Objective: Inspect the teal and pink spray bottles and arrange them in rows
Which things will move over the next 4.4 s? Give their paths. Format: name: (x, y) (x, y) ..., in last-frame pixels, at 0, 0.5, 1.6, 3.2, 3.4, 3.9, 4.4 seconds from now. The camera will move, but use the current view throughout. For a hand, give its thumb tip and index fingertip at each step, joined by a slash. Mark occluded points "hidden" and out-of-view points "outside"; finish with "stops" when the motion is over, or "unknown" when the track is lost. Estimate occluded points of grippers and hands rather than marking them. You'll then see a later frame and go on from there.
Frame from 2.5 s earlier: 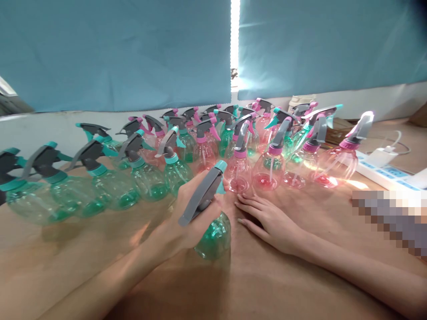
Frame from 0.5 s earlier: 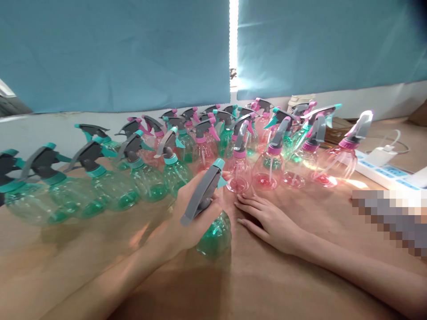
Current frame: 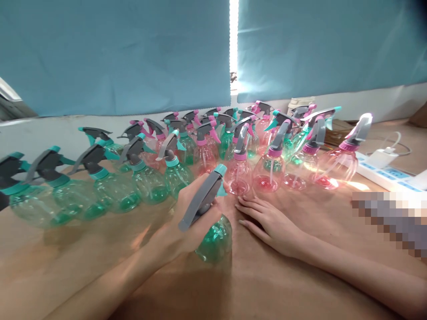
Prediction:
teal spray bottle: (211, 218) (210, 219) (211, 217) (211, 219) (211, 218) (210, 220) (207, 209)
right hand: (244, 222)/(235, 207) (244, 222)/(235, 208) (243, 222)/(236, 207) (244, 224)/(236, 208) (242, 227)/(235, 211) (234, 257)/(228, 209) (200, 232)/(205, 198)

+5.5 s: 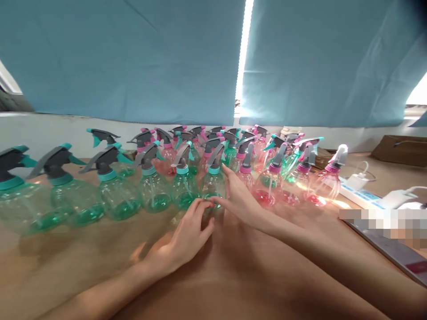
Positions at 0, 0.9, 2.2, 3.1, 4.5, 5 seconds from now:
pink spray bottle: (245, 174) (243, 177) (203, 214) stops
left hand: (210, 218)/(216, 208) (228, 207)/(232, 204) (212, 202)/(221, 179) (212, 203)/(216, 195) (213, 201)/(213, 201) unknown
right hand: (213, 197)/(219, 165) (241, 190)/(248, 170) (222, 252)/(215, 220) (227, 243)/(216, 226) stops

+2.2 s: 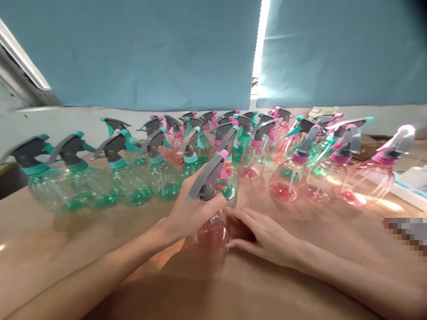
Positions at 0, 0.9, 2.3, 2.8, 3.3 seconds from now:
left hand: (219, 195)/(231, 168) (220, 195)/(225, 186) (220, 193)/(220, 193) unknown
right hand: (231, 247)/(224, 212) (237, 238)/(226, 219) stops

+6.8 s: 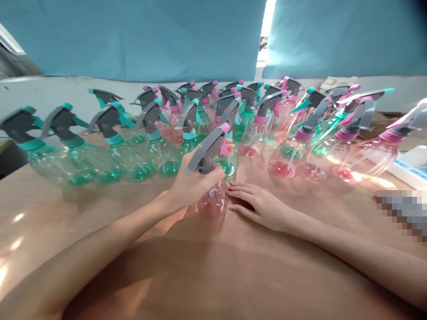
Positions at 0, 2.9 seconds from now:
left hand: (218, 171)/(224, 169) (222, 169)/(228, 153)

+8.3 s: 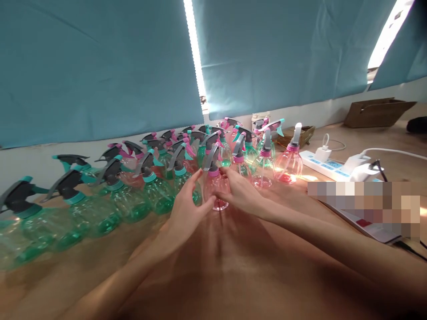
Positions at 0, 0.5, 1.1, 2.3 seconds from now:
pink spray bottle: (216, 180) (211, 174) stops
pink spray bottle: (239, 165) (239, 165) (238, 168) (219, 225)
left hand: (214, 194)/(205, 170) (207, 226)/(212, 211) (236, 204)/(238, 195) (232, 212)/(226, 182)
right hand: (215, 192)/(216, 170) (210, 184)/(210, 164) (246, 172)/(247, 165) (206, 251)/(218, 218)

